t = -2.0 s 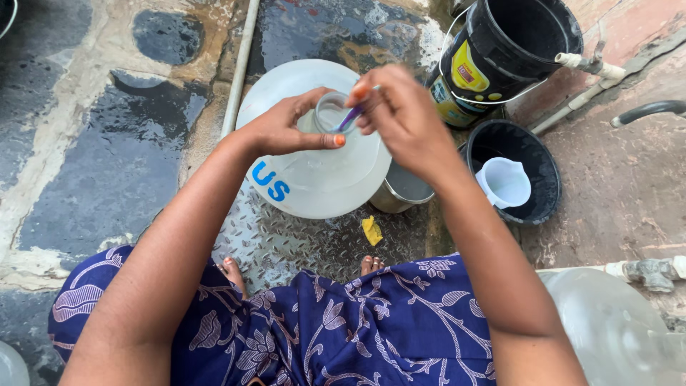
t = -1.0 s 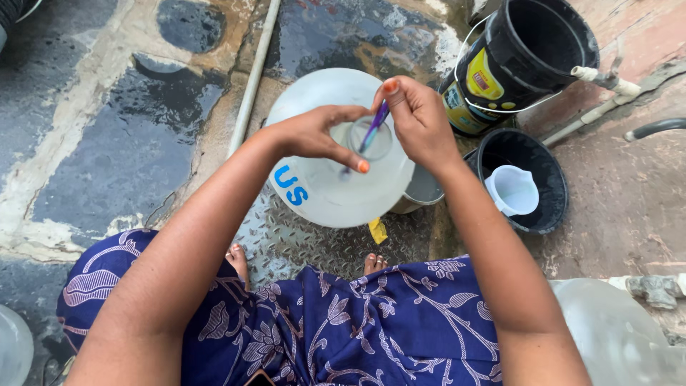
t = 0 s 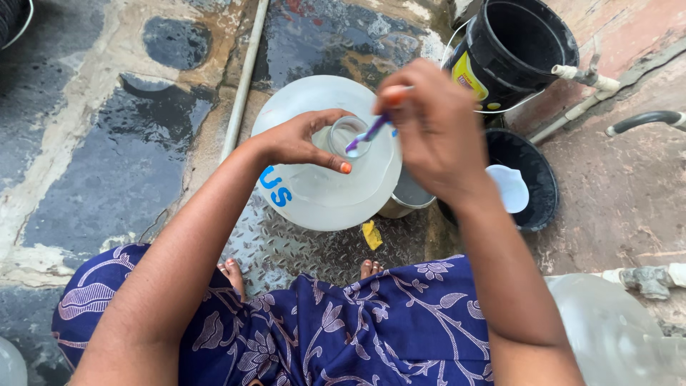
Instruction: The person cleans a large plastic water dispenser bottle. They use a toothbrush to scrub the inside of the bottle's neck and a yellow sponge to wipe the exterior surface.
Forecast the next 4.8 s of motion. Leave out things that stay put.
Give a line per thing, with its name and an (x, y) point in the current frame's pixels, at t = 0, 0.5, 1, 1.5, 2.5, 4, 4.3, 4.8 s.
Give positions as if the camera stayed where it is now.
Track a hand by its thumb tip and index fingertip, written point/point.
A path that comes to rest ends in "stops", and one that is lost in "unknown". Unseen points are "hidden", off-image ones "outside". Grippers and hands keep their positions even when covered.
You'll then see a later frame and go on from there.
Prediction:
large translucent water bottle with blue US lettering: (328, 154) (328, 156) (328, 155) (309, 152) (315, 152) (317, 157) (315, 157) (311, 155)
purple and teal toothbrush: (375, 128) (397, 129) (360, 137) (349, 137) (384, 123) (358, 147) (369, 146) (372, 144)
left hand: (345, 176)/(360, 127) (336, 177)/(356, 120) (364, 162)/(348, 116) (344, 163)/(352, 109) (340, 109)/(344, 116) (338, 121)/(347, 126) (336, 116)/(347, 124) (331, 110)/(345, 124)
right hand: (389, 94)/(387, 109) (419, 96)/(412, 111) (357, 101)/(364, 120) (353, 108)/(352, 121) (408, 81)/(399, 101) (360, 112)/(357, 122) (387, 114)/(384, 126) (379, 127)/(380, 140)

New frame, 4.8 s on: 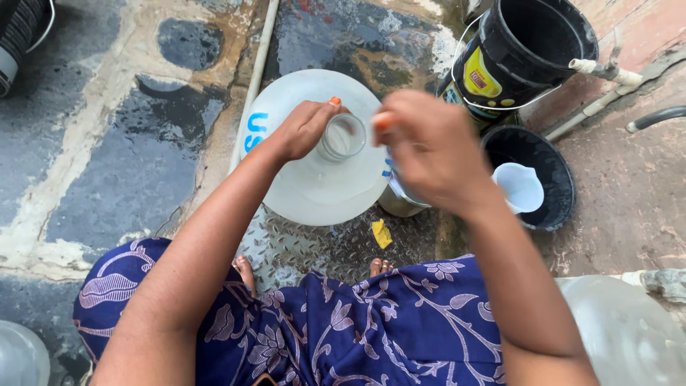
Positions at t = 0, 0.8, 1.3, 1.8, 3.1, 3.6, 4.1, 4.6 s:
large translucent water bottle with blue US lettering: (316, 149) (322, 152) (323, 157) (321, 152) (336, 147) (320, 144) (331, 151) (331, 151)
purple and teal toothbrush: (373, 134) (378, 132) (365, 130) (356, 128) (367, 119) (358, 114) (368, 127) (359, 135)
left hand: (335, 103)/(350, 118) (341, 112)/(343, 120) (347, 132)/(341, 127) (336, 111)/(338, 117) (356, 169)/(362, 108) (330, 159)/(352, 100) (328, 165)/(361, 119) (330, 165)/(363, 120)
right hand: (378, 115)/(381, 129) (394, 96)/(389, 118) (336, 135)/(343, 126) (379, 88)/(364, 110) (388, 77)/(374, 101) (383, 94)/(374, 96) (368, 117)/(369, 113) (358, 98)/(362, 110)

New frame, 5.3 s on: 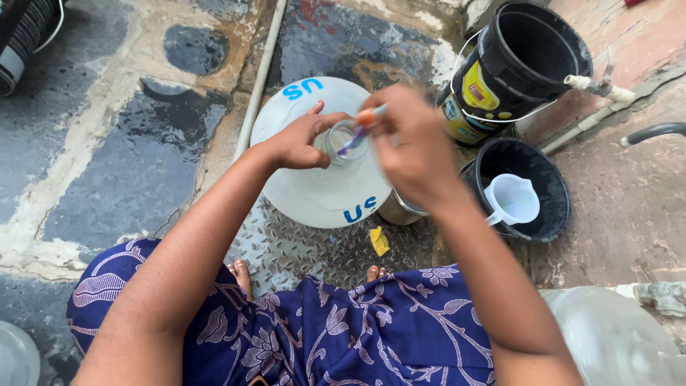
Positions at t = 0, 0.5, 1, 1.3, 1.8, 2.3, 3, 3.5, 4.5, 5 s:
purple and teal toothbrush: (359, 133) (364, 129) (351, 140) (373, 135) (364, 135) (354, 139) (355, 142) (356, 144) (345, 126) (343, 141)
left hand: (323, 164)/(354, 125) (328, 169)/(354, 128) (342, 172)/(357, 126) (340, 172)/(357, 124) (338, 171)/(358, 127) (328, 170)/(359, 117) (332, 176)/(357, 149) (336, 176)/(366, 122) (345, 175)/(356, 122) (325, 170)/(355, 116)
right hand: (370, 116)/(368, 113) (378, 99)/(376, 112) (359, 129)/(361, 126) (389, 114)/(392, 121) (371, 114)/(378, 120) (350, 117)/(356, 120) (344, 155)/(344, 145) (362, 107)/(362, 119) (342, 125)/(344, 122) (347, 119)/(345, 128)

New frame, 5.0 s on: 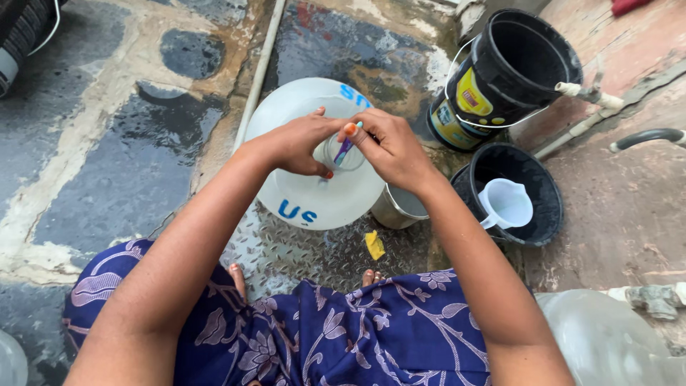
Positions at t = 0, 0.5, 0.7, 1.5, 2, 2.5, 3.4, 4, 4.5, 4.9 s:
purple and teal toothbrush: (344, 149) (369, 132) (350, 145) (392, 123) (379, 139) (381, 134) (355, 148) (352, 148) (351, 148) (344, 151)
left hand: (325, 177)/(356, 124) (321, 165)/(352, 123) (323, 169)/(352, 117) (328, 173)/(351, 125) (330, 172)/(347, 119) (330, 173)/(349, 119) (328, 175)/(356, 129) (328, 175)/(357, 127) (327, 176)/(357, 125) (327, 176)/(351, 140)
right hand: (349, 128)/(346, 137) (389, 106)/(386, 112) (357, 109)/(352, 121) (434, 87)/(414, 103) (399, 129)/(395, 133) (400, 111)/(398, 125) (350, 120)/(359, 135) (347, 130)/(359, 142) (338, 129)/(351, 140) (339, 136)/(348, 141)

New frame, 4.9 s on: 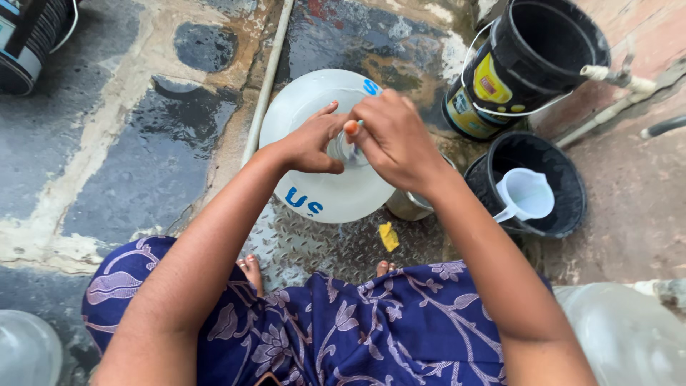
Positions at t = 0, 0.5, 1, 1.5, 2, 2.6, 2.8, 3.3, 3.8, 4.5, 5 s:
large translucent water bottle with blue US lettering: (331, 147) (337, 149) (328, 142) (339, 154) (343, 150) (329, 149) (332, 155) (341, 160) (336, 141) (344, 167) (344, 147)
purple and teal toothbrush: (353, 143) (357, 131) (360, 121) (364, 150) (368, 153) (369, 128) (369, 147) (366, 164) (379, 117) stops
left hand: (336, 169)/(360, 132) (340, 173)/(360, 142) (333, 163)/(352, 112) (335, 176)/(362, 149) (359, 175)/(372, 119) (343, 174)/(368, 121) (338, 186)/(371, 140) (348, 189)/(366, 158) (366, 159)/(363, 103) (345, 193)/(363, 176) (370, 161)/(367, 106)
right hand: (347, 128)/(356, 133) (338, 133)/(343, 129) (389, 96)/(367, 108) (359, 127)/(358, 139) (359, 119)/(364, 124) (393, 97)/(376, 116) (375, 121)/(372, 140) (355, 142)/(359, 147) (413, 85)/(389, 104) (347, 172)/(359, 165) (417, 85)/(393, 103)

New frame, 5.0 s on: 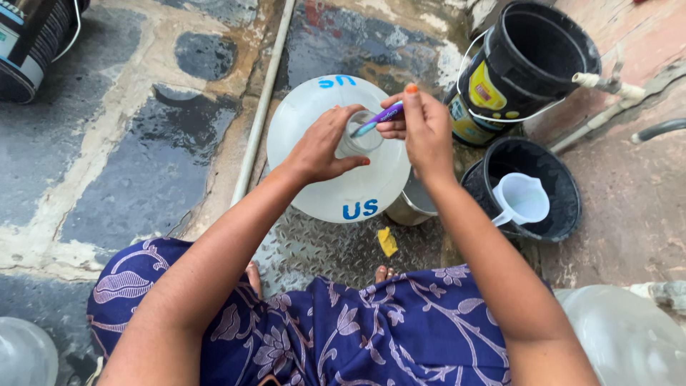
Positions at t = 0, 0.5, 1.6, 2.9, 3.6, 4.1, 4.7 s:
large translucent water bottle with blue US lettering: (339, 149) (327, 160) (327, 151) (326, 141) (333, 164) (338, 162) (334, 158)
purple and teal toothbrush: (376, 120) (372, 138) (374, 122) (378, 117) (355, 163) (373, 147) (368, 145)
left hand: (365, 163)/(361, 108) (336, 184)/(369, 132) (358, 160)/(351, 103) (356, 156)/(360, 101) (329, 191)/(353, 171) (340, 188)/(377, 148) (348, 177)/(374, 135)
right hand: (411, 87)/(387, 105) (399, 103)/(380, 123) (409, 92)/(385, 110) (418, 83)/(395, 99) (347, 131)/(356, 145) (388, 107)/(380, 121) (379, 106)/(373, 126)

